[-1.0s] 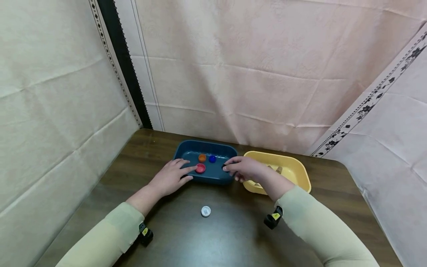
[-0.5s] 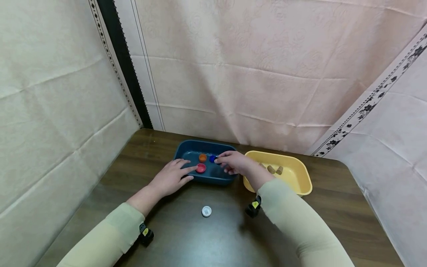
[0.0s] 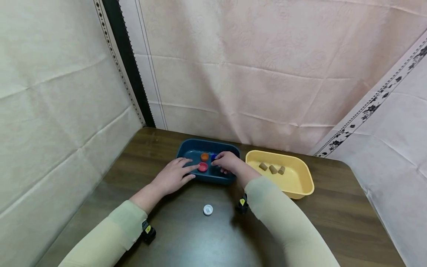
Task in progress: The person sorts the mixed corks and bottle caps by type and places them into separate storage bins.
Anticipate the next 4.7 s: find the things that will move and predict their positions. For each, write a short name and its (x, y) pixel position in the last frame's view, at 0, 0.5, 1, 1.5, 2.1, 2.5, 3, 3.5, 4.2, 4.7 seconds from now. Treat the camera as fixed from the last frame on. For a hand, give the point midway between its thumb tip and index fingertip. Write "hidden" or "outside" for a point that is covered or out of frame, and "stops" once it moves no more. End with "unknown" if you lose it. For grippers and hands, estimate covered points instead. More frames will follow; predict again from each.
right hand: (212, 163) (211, 167) (210, 165) (212, 157) (217, 162) (219, 175) (223, 194) (217, 202) (206, 212) (202, 212)

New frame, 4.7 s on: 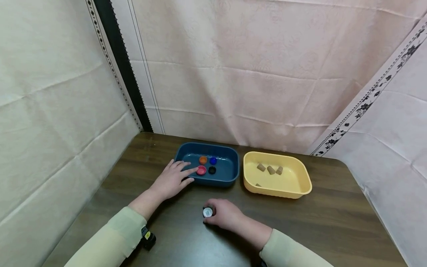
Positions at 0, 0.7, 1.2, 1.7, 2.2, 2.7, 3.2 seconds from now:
white bottle cap: (207, 212) (210, 212) (216, 202) (226, 185) (225, 168) (219, 161) (219, 167)
right hand: (202, 215) (204, 214) (212, 201) (222, 185) (222, 167) (217, 162) (216, 165)

